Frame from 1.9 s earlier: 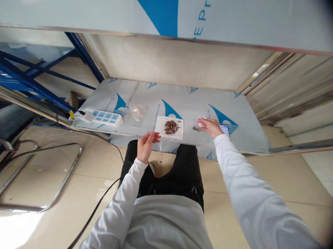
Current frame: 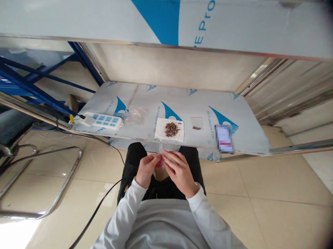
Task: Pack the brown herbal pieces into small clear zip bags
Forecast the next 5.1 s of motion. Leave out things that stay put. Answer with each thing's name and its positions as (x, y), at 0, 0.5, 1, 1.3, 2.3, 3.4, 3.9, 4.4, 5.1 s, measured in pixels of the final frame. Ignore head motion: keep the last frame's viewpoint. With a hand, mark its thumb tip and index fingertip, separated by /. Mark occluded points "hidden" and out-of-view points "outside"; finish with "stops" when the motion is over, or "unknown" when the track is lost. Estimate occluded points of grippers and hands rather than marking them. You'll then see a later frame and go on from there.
small clear zip bag: (162, 155) (169, 160) (167, 161) (165, 154) (169, 143) (160, 149) (162, 146) (168, 140) (170, 138)
left hand: (162, 154)/(163, 157) (169, 161)/(166, 166) (172, 166)/(172, 150) (171, 158)/(166, 146) (174, 146)/(173, 135) (167, 149)/(162, 144) (168, 144)/(163, 140) (174, 141)/(170, 133) (176, 137)/(170, 131)
right hand: (165, 166)/(159, 155) (174, 158)/(173, 159) (171, 164)/(167, 157) (177, 138)/(177, 136) (173, 141)/(171, 141) (177, 132)/(175, 130) (177, 131)/(176, 130) (172, 138)/(171, 134) (171, 133)/(170, 132)

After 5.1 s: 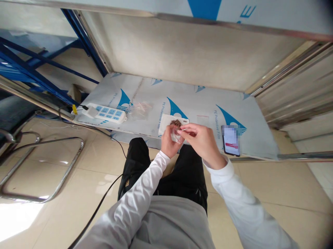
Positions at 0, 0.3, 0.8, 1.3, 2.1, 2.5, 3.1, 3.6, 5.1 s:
small clear zip bag: (176, 136) (175, 136) (175, 138) (166, 138) (176, 140) (185, 149) (184, 154) (188, 159) (187, 154)
left hand: (183, 135)/(177, 128) (183, 136)/(177, 129) (183, 138)/(178, 131) (173, 134)/(167, 131) (181, 141)/(175, 133) (177, 151)/(180, 148) (180, 149)/(178, 148) (184, 151)/(182, 151) (175, 147)/(174, 148)
right hand: (178, 131)/(177, 130) (176, 134)/(175, 132) (182, 138)/(176, 136) (181, 132)/(180, 131) (175, 142)/(173, 137) (190, 148)/(184, 148) (184, 152)/(181, 149) (187, 154)/(185, 155) (195, 149)/(190, 150)

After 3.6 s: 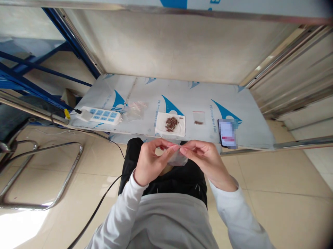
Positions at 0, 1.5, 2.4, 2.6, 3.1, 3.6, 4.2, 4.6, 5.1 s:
small clear zip bag: (177, 156) (178, 150) (193, 134) (200, 118) stops
small clear zip bag: hidden hidden hidden hidden hidden (134, 116) (164, 141) (168, 156) (169, 161)
left hand: (178, 148)/(177, 148) (169, 145)/(169, 146) (168, 134)/(169, 132) (158, 137)/(159, 137) (138, 118)/(131, 115) (134, 114)/(134, 115) (168, 149)/(167, 146) (169, 150)/(172, 152) (172, 158)/(171, 161)
right hand: (180, 150)/(180, 152) (189, 145)/(185, 147) (195, 128)/(192, 126) (199, 113)/(203, 112) (194, 130)/(195, 124) (183, 141)/(182, 136) (171, 134)/(166, 130) (169, 165)/(172, 147) (171, 162)/(170, 161)

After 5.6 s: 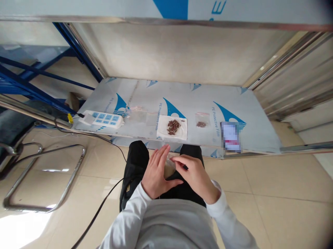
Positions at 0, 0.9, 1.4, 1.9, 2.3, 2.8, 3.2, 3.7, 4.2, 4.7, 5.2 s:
small clear zip bag: (170, 165) (163, 160) (169, 149) (166, 152) (163, 157) (164, 155) (164, 149) (168, 150) (159, 153) (158, 151) (165, 151)
left hand: (181, 178)/(171, 149) (170, 160)/(162, 145) (175, 152)/(169, 138) (172, 153)/(167, 140) (170, 156)/(164, 144) (170, 154)/(165, 142) (170, 150)/(164, 138) (177, 152)/(171, 138) (165, 152)/(158, 141) (165, 150)/(159, 139) (170, 152)/(165, 140)
right hand: (176, 161)/(169, 160) (175, 132)/(175, 132) (176, 145)/(172, 143) (180, 132)/(179, 130) (174, 132)/(175, 131) (174, 132)/(175, 133) (176, 130)/(177, 131) (167, 149)/(169, 151) (178, 135)/(179, 132) (175, 134)/(175, 132) (172, 142)/(170, 141)

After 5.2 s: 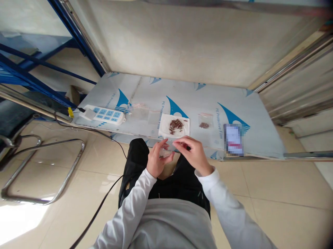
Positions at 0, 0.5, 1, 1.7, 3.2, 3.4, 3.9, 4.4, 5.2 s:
small clear zip bag: (168, 151) (163, 152) (164, 152) (168, 152) (175, 161) (175, 159) (175, 158) (177, 160) (195, 151)
left hand: (172, 152)/(167, 140) (169, 151)/(165, 140) (170, 150)/(165, 140) (175, 154)/(168, 139) (175, 155)/(173, 156) (174, 154)/(173, 154) (169, 151)/(167, 152) (176, 155)/(174, 153) (171, 149)/(172, 142)
right hand: (175, 143)/(173, 141) (180, 131)/(177, 132) (182, 131)/(180, 127) (169, 156)/(168, 153) (177, 154)/(174, 155) (176, 153)/(175, 155) (184, 152)/(180, 153) (180, 157)/(176, 157) (206, 143)/(201, 142)

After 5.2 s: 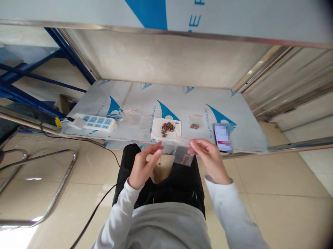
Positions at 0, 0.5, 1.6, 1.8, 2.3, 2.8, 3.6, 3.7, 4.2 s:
small clear zip bag: (184, 151) (195, 122) stops
small clear zip bag: (146, 122) (146, 122) (157, 153) (162, 147) (165, 157) (161, 163) (155, 162) (155, 163) (152, 163)
left hand: (160, 152)/(162, 144) (143, 141)/(143, 139) (158, 158)/(151, 161) (154, 154)/(149, 152) (165, 155)/(164, 158) (167, 169)/(162, 152) (163, 165)/(158, 153) (162, 166)/(158, 154) (159, 164)/(154, 153)
right hand: (193, 143)/(190, 142) (201, 116)/(206, 109) (162, 147)/(159, 147) (169, 152)/(166, 147) (165, 167)/(166, 152) (170, 160)/(168, 160) (171, 138)/(168, 137) (168, 136)/(166, 134) (165, 136)/(165, 136)

